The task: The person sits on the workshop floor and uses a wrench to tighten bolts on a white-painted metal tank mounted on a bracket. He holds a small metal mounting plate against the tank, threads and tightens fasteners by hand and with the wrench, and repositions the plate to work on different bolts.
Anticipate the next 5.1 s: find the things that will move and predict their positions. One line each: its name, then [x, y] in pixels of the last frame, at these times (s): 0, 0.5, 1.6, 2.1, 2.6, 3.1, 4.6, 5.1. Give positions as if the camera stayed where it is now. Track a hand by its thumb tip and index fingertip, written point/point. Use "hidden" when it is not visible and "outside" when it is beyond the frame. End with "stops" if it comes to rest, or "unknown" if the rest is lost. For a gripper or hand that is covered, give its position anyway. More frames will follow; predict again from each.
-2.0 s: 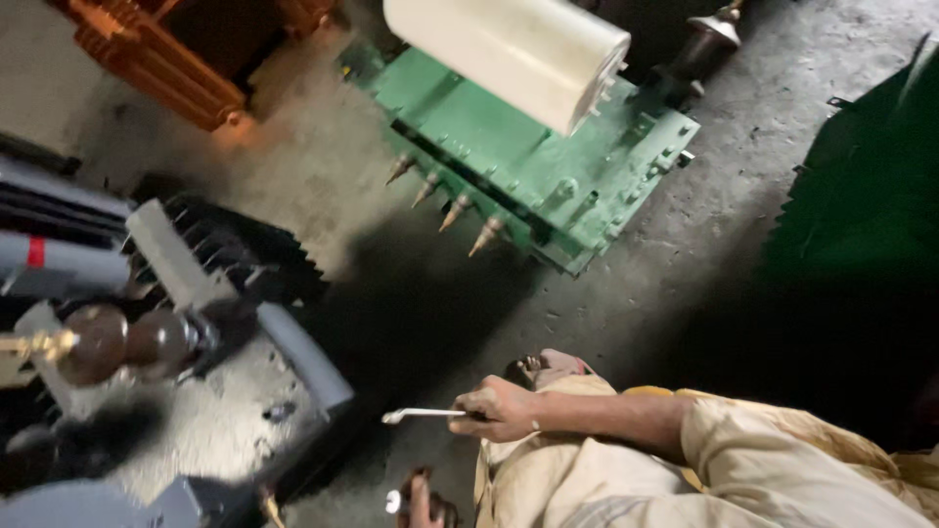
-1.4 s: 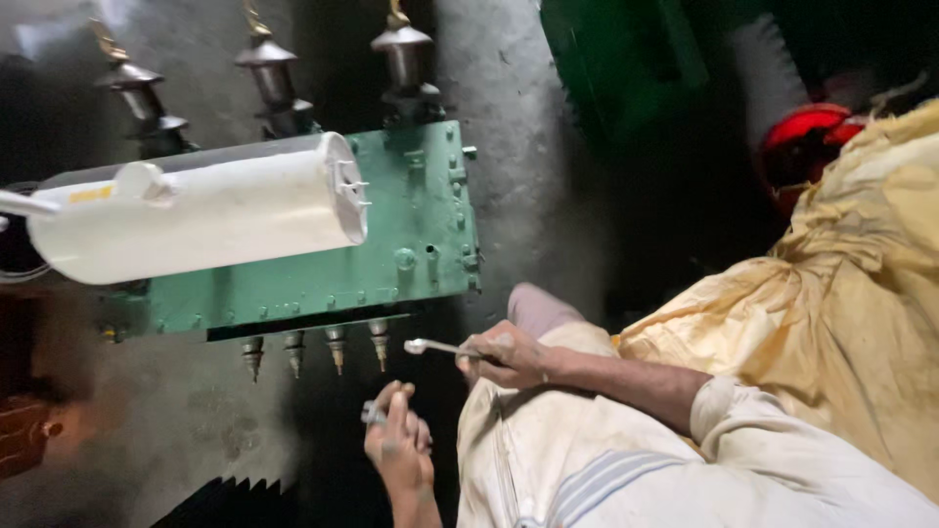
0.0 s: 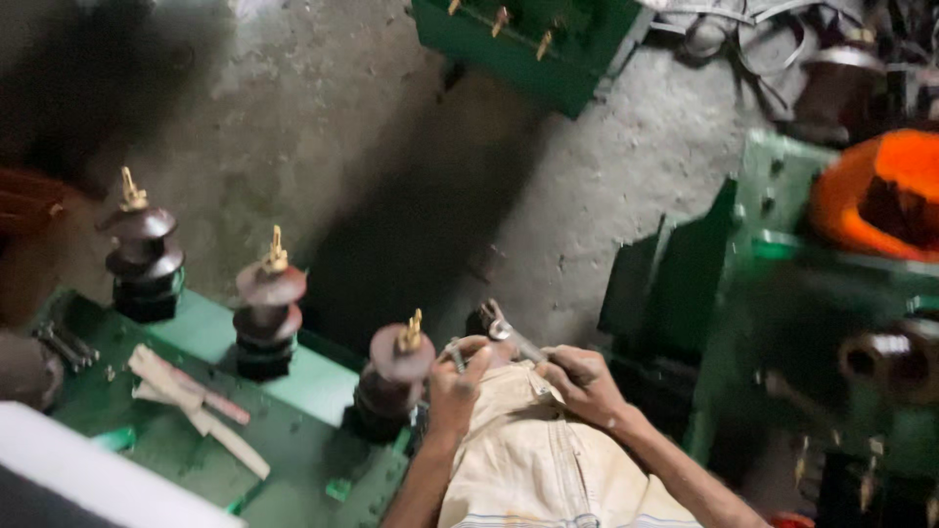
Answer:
long ring wrench: [527, 348] [456, 164] outside outside stops
small open-end wrench: [458, 361] [446, 158] outside outside outside outside outside outside
left hand: [488, 341]/[491, 337] [470, 142]/[481, 153] outside outside outside outside outside outside
right hand: [530, 361]/[529, 354] [477, 160]/[483, 169] outside outside outside outside outside outside

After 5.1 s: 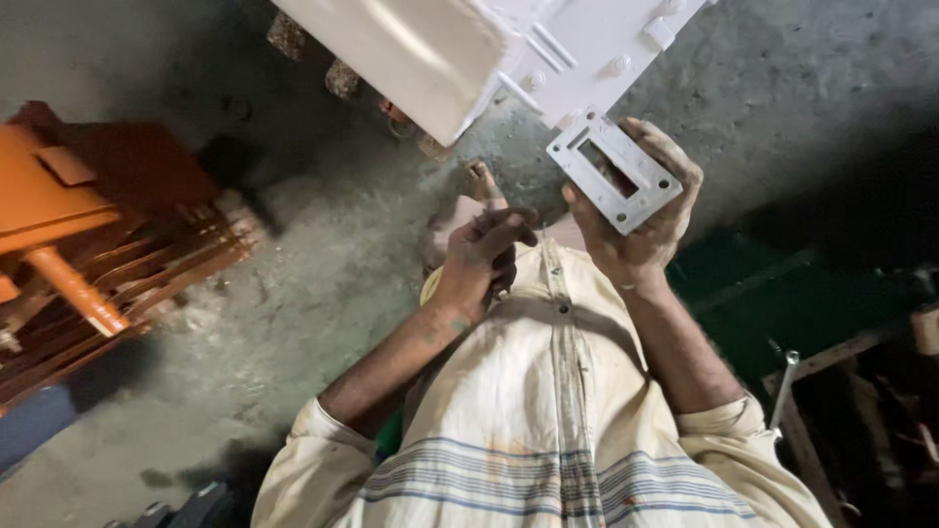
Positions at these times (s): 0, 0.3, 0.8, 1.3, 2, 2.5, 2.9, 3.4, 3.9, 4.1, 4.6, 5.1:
long ring wrench: [784, 393] [784, 393] [784, 393] [784, 393] [784, 393] [784, 393] [784, 393] [779, 400] [758, 380] [784, 376] [605, 192] [618, 160]
small open-end wrench: [499, 282] [499, 260] [499, 224] [494, 214] [501, 218] [516, 247] [506, 309] [559, 301] [652, 322] [653, 315] [554, 225] [552, 225]
slotted metal mounting plate: [613, 170] [605, 137] [619, 141] [631, 140] [643, 152] [602, 123] [572, 254] [578, 311] [674, 336] [676, 331] [588, 242] [596, 230]
left hand: [514, 216]/[530, 216] [536, 203]/[555, 204] [523, 219]/[539, 223] [520, 210]/[525, 223] [529, 216]/[536, 231] [537, 251]/[549, 245] [494, 265]/[531, 265] [577, 280]/[595, 267] [685, 327]/[667, 253] [687, 311]/[686, 274] [589, 221]/[600, 210] [586, 225]/[590, 182]
right hand: [567, 188]/[646, 140] [557, 159]/[638, 102] [551, 155]/[629, 92] [568, 144]/[613, 88] [573, 155]/[619, 103] [557, 143]/[609, 75] [538, 280]/[612, 222] [829, 391]/[852, 378] [763, 381]/[774, 375] [779, 372]/[796, 374] [646, 233]/[637, 207] [636, 184]/[621, 175]

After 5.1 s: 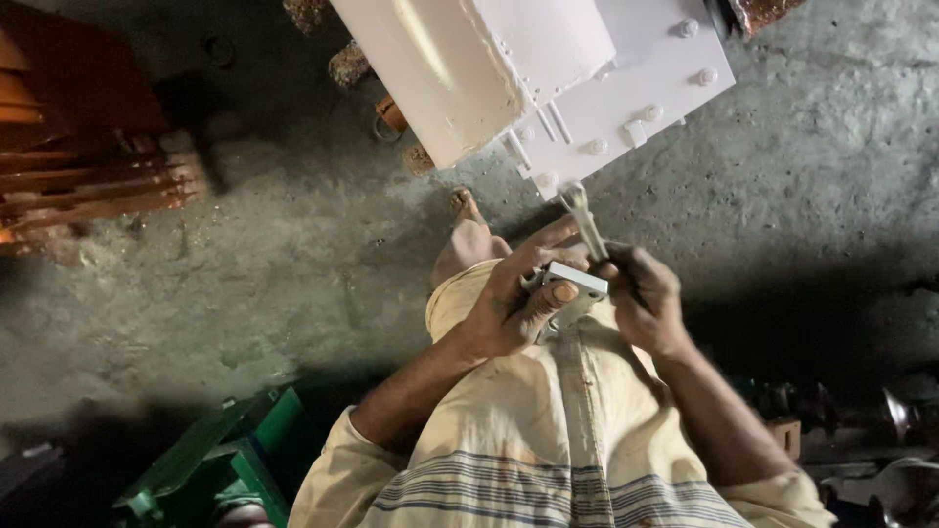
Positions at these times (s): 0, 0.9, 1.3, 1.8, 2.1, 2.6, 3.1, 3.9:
long ring wrench: [590, 235] [563, 180] [565, 177] [571, 174] [572, 175] [548, 206] [540, 180] [545, 179]
small open-end wrench: [533, 283] [534, 242] [540, 254] [546, 264] [541, 247] [523, 241] [507, 236] [511, 266]
slotted metal mounting plate: [569, 298] [575, 255] [572, 249] [573, 249] [573, 244] [554, 259] [545, 247] [538, 251]
left hand: [564, 292]/[575, 255] [571, 240]/[577, 212] [566, 234]/[573, 212] [567, 236]/[576, 218] [570, 229]/[579, 202] [551, 252]/[560, 232] [538, 232]/[546, 203] [529, 231]/[550, 210]
right hand: [606, 264]/[595, 253] [565, 221]/[562, 198] [572, 214]/[580, 186] [578, 223]/[578, 208] [577, 199]/[574, 209] [545, 222]/[537, 211] [535, 209]/[547, 210] [551, 219]/[544, 220]

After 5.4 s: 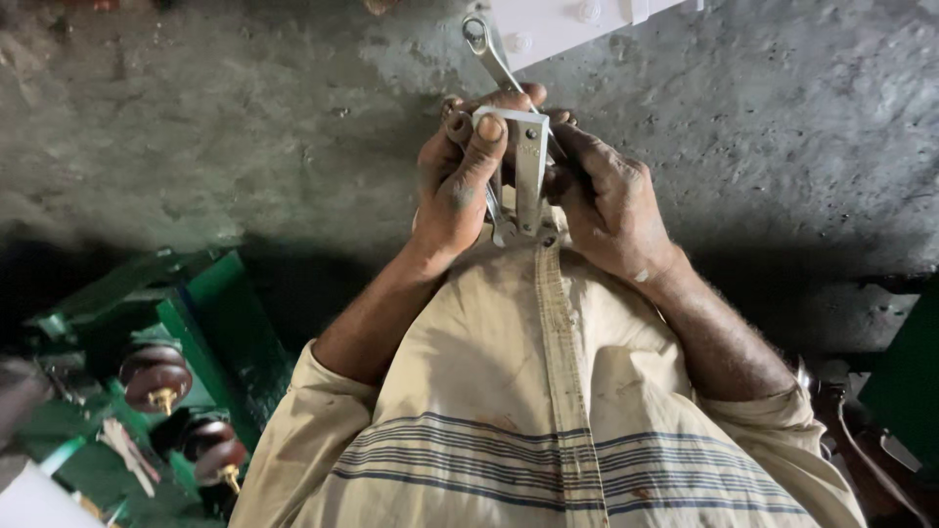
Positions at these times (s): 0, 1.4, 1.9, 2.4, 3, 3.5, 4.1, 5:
long ring wrench: [508, 81] outside outside [453, 49] [455, 87] [464, 73] [466, 54] outside
small open-end wrench: [489, 198] [474, 107] hidden hidden hidden hidden hidden hidden
slotted metal mounting plate: [518, 169] [502, 86] [425, 90] [480, 98] [486, 99] [492, 91] [458, 132] [454, 55]
left hand: [489, 125]/[519, 108] [448, 22]/outside [414, 83]/[454, 30] [448, 103]/[457, 43] [469, 114]/[466, 51] [481, 105]/[483, 44] [458, 148]/[457, 84] [429, 88]/outside
right hand: [568, 178]/[557, 136] [503, 71]/[475, 59] [389, 230]/[438, 150] [437, 231]/[458, 205] [441, 247]/[447, 224] [475, 236]/[439, 207] [447, 250]/[447, 222] [392, 89]/[437, 151]

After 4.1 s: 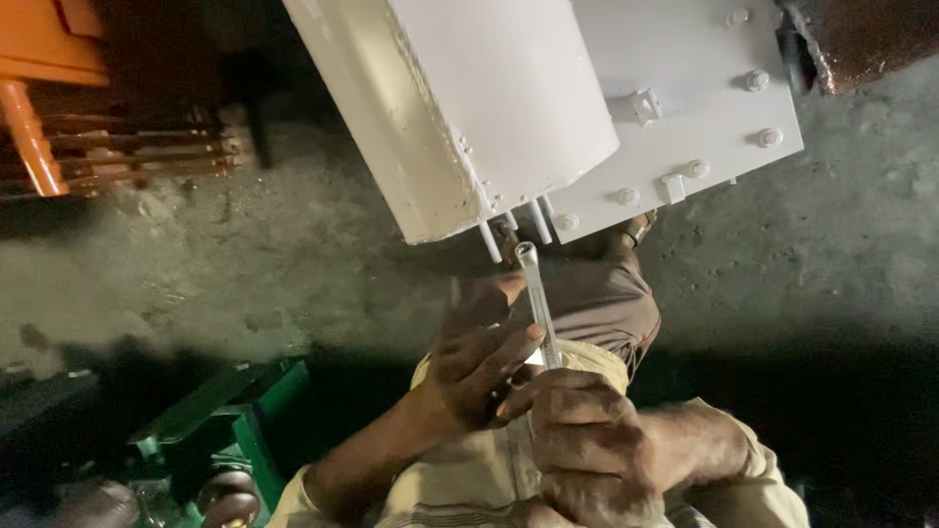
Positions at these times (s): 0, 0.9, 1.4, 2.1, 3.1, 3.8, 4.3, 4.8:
long ring wrench: [541, 312] [500, 279] [520, 289] [604, 279] [606, 262] [618, 395] [651, 390] [611, 364]
slotted metal mounting plate: [534, 358] [529, 303] [536, 306] [585, 299] hidden [577, 346] [611, 313] [598, 293]
left hand: [533, 363]/[533, 328] [506, 313]/[516, 267] [536, 343]/[520, 274] [593, 313]/[573, 260] [580, 315]/[587, 259] [573, 352]/[562, 319] [504, 288]/[523, 267] [550, 268]/[540, 281]
right hand: [539, 498]/[535, 463] [510, 440]/[534, 441] [519, 442]/[529, 441] [700, 425]/[689, 422] [742, 407]/[691, 410] [579, 374]/[608, 308] [597, 349]/[672, 313] [564, 313]/[658, 284]

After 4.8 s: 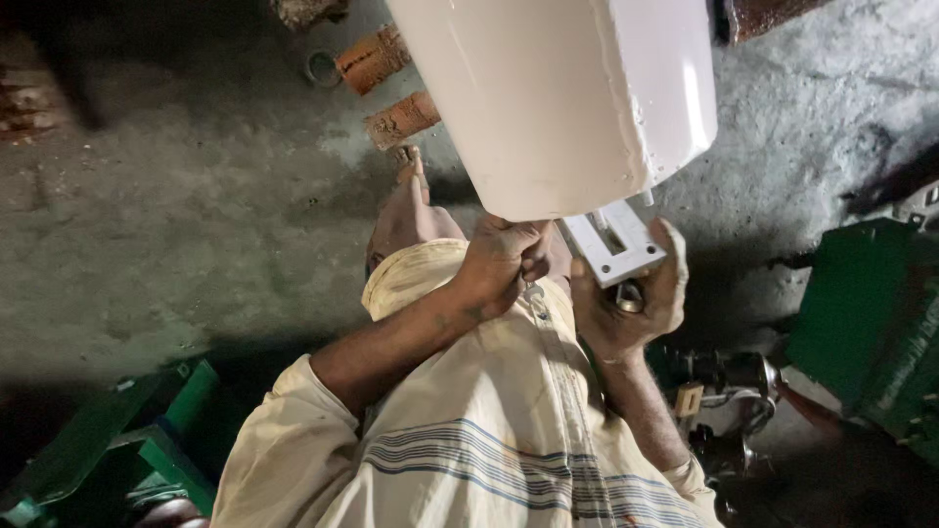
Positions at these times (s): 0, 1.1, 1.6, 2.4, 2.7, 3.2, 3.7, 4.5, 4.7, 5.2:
long ring wrench: [628, 298] [642, 293] [644, 294] [643, 311] [640, 308] [636, 312] [639, 294] [663, 286] [657, 284] [651, 310]
slotted metal mounting plate: [609, 239] [637, 261] [633, 278] hidden hidden hidden [631, 269] [659, 257] [647, 264] hidden
left hand: [544, 221]/[537, 233] [540, 250]/[539, 241] [540, 245]/[553, 237] [539, 254]/[548, 250] [540, 255]/[545, 253] [542, 257]/[541, 259] [544, 249]/[536, 255] [549, 215]/[545, 225] [543, 244]/[553, 233] [541, 259]/[550, 249]
right hand: [578, 261]/[662, 225] [589, 263]/[661, 216] [589, 261]/[635, 224] [604, 284]/[676, 227] [595, 284]/[680, 219] [616, 295]/[670, 226] [586, 267]/[665, 218] [601, 256]/[672, 213] [573, 277]/[683, 230] [574, 302]/[653, 239]

